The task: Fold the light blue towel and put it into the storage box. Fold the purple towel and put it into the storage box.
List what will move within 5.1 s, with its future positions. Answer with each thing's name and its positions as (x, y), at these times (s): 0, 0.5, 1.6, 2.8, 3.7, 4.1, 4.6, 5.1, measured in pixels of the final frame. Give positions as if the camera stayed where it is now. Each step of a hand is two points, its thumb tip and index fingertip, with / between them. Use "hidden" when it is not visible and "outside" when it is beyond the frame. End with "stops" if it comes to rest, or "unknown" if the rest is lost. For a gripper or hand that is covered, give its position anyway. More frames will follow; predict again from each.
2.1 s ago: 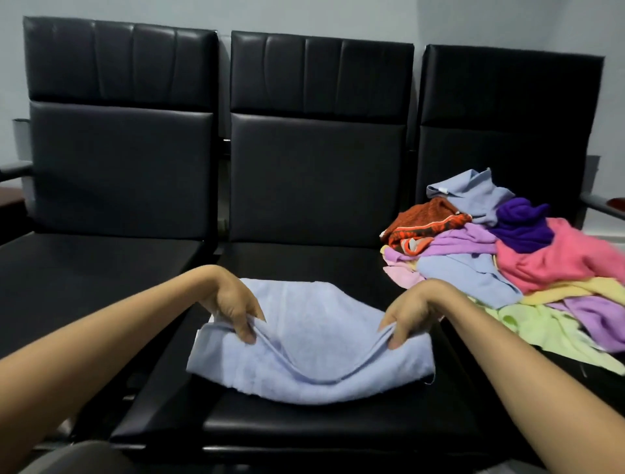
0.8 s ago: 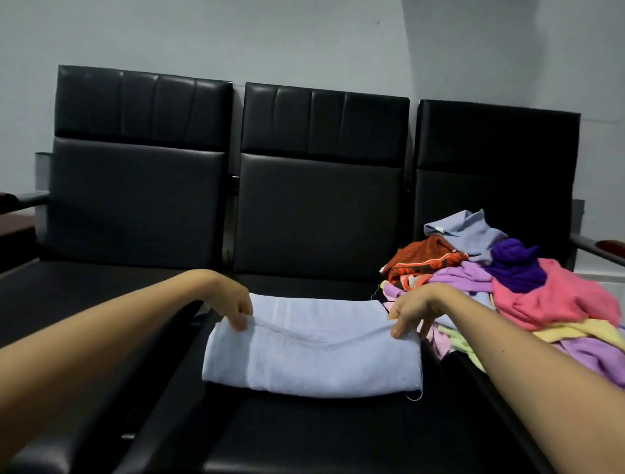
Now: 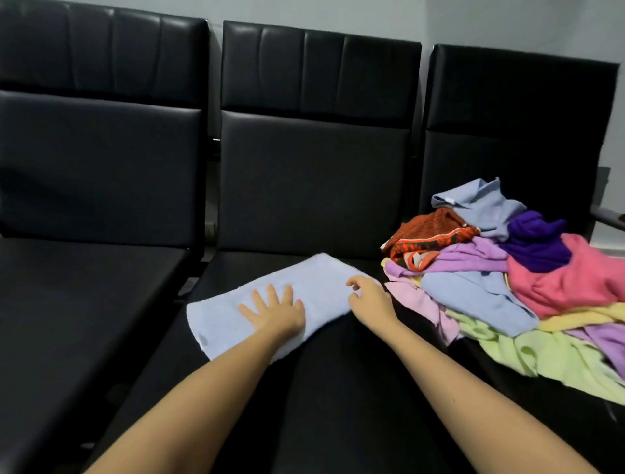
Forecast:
pale blue terry towel: (283, 305) (299, 333) (317, 323) (472, 355) outside outside outside hidden
left hand: (303, 304)/(291, 291) (272, 311)/(268, 313) (272, 343)/(270, 332) (447, 323)/(448, 325) outside unknown
right hand: (356, 296)/(348, 288) (348, 317)/(354, 321) (368, 341)/(371, 349) (500, 338)/(487, 326) outside outside outside (551, 298)/(554, 307)

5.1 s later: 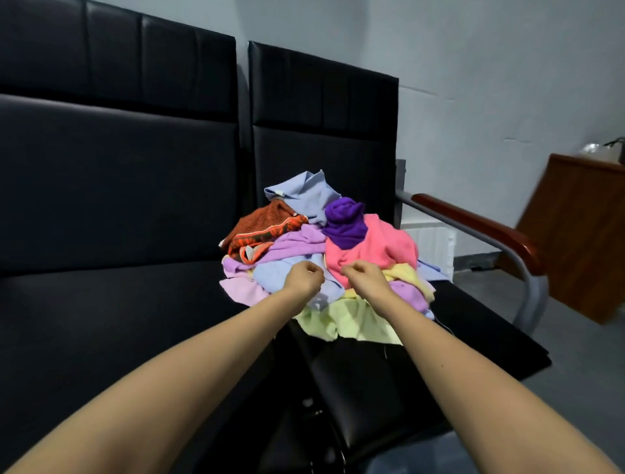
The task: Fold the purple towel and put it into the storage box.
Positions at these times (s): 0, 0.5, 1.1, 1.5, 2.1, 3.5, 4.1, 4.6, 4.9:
dark purple towel: (345, 222) (342, 216) (359, 222) (351, 258) (123, 306) (77, 322) (88, 274) (45, 387) (55, 370)
left hand: (316, 274)/(324, 279) (334, 251)/(336, 248) (367, 250)/(362, 229) (343, 248)/(353, 237) (156, 248)/(155, 242) outside outside outside outside
right hand: (342, 269)/(341, 276) (346, 239)/(346, 218) (355, 201)/(353, 207) (340, 216)/(338, 219) (154, 263)/(140, 221) (165, 260)/(165, 266) (189, 260)/(190, 257) (203, 376)/(190, 380) (180, 325)/(165, 324)

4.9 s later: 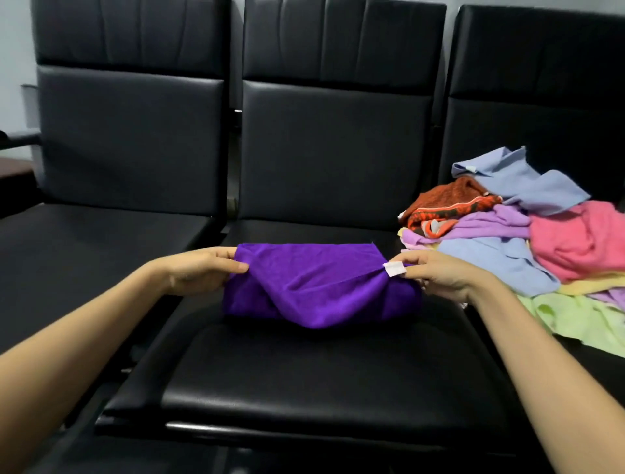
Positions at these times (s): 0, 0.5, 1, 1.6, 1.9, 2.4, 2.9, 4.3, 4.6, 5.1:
dark purple towel: (317, 284) (318, 267) (300, 265) (304, 291) (304, 285) (320, 190) (311, 255) (317, 273) (316, 273) (324, 273)
left hand: (247, 282)/(264, 273) (256, 245)/(242, 225) (318, 280)/(297, 266) (283, 273)/(274, 269) (275, 257)/(262, 257) (294, 204)/(297, 196) (288, 260)/(279, 255) (274, 254)/(268, 265) (290, 258)/(278, 259) (300, 247)/(290, 248)
right hand: (392, 276)/(384, 272) (384, 234)/(395, 225) (342, 277)/(342, 254) (338, 283)/(349, 285) (344, 260)/(351, 260) (359, 213)/(361, 204) (345, 258)/(350, 266) (361, 263)/(364, 277) (342, 268)/(353, 270) (360, 262)/(378, 262)

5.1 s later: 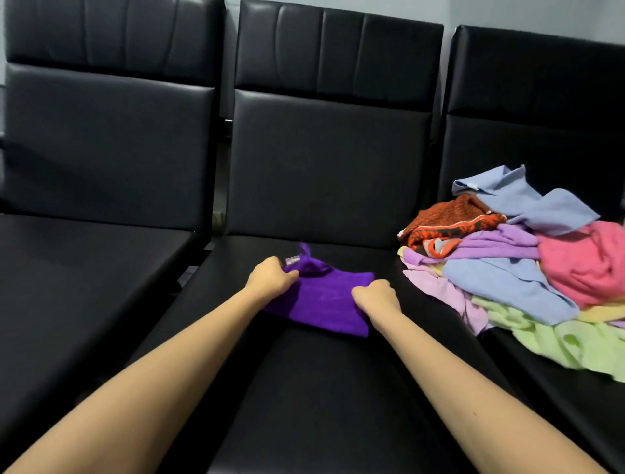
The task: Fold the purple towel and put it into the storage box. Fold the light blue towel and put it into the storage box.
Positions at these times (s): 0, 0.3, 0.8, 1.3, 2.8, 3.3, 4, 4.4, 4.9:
dark purple towel: (322, 298) (326, 299) (355, 307) (527, 339) outside outside hidden hidden hidden
light blue towel with tag: (522, 200) (522, 200) (522, 200) (522, 200) (522, 200) (522, 200) (522, 200) (530, 205) (579, 227)
left hand: (294, 268)/(282, 268) (302, 288)/(283, 278) (329, 275)/(328, 290) (459, 283)/(477, 300) outside (586, 325)/(608, 334) (547, 230)/(535, 205) (552, 231)/(543, 236) (558, 202)/(571, 195)
right hand: (361, 285)/(379, 284) (339, 299)/(363, 294) (374, 296)/(381, 284) (532, 312)/(529, 307) outside outside (587, 245)/(584, 216) (577, 260)/(608, 221) (600, 203)/(595, 197)

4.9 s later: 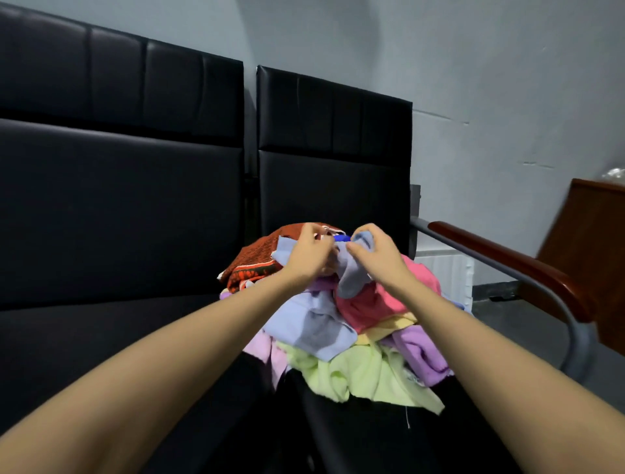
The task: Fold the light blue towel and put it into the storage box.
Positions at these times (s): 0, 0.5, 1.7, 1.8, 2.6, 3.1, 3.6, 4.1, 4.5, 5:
light blue towel with tag: (344, 264) (167, 383) (33, 402) (43, 364) (18, 460) (59, 423) (62, 461) (70, 460) (58, 471) outside
left hand: (321, 245)/(329, 239) (183, 313)/(211, 303) outside outside outside (36, 393)/(66, 350) (44, 430)/(46, 414) (35, 423)/(28, 418) (12, 427)/outside (30, 421)/(11, 417)
right hand: (348, 245)/(347, 239) (205, 282)/(187, 249) (161, 265)/(139, 265) (176, 222)/(156, 219) (157, 411)/(150, 405) (176, 353)/(186, 331) (135, 399)/(141, 377) (131, 389)/(140, 356) (130, 405)/(136, 398) (109, 416)/(124, 405)

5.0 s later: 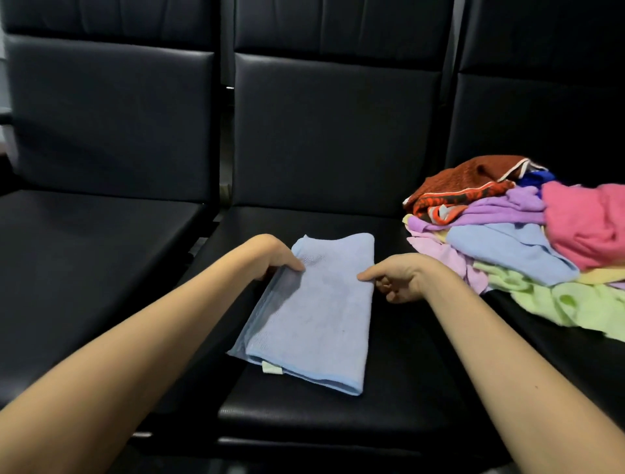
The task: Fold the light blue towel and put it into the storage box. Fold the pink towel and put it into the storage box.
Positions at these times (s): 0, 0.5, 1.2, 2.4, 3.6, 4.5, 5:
light blue towel with tag: (317, 311) (348, 197) (339, 268) (362, 264) outside outside hidden
left hand: (307, 272)/(287, 270) (313, 215)/(317, 203) (314, 249)/(313, 250) (345, 248)/(334, 249) outside outside (612, 279)/outside
right hand: (357, 281)/(373, 274) (379, 217)/(378, 211) (368, 248)/(379, 254) (377, 248)/(378, 246) outside outside outside

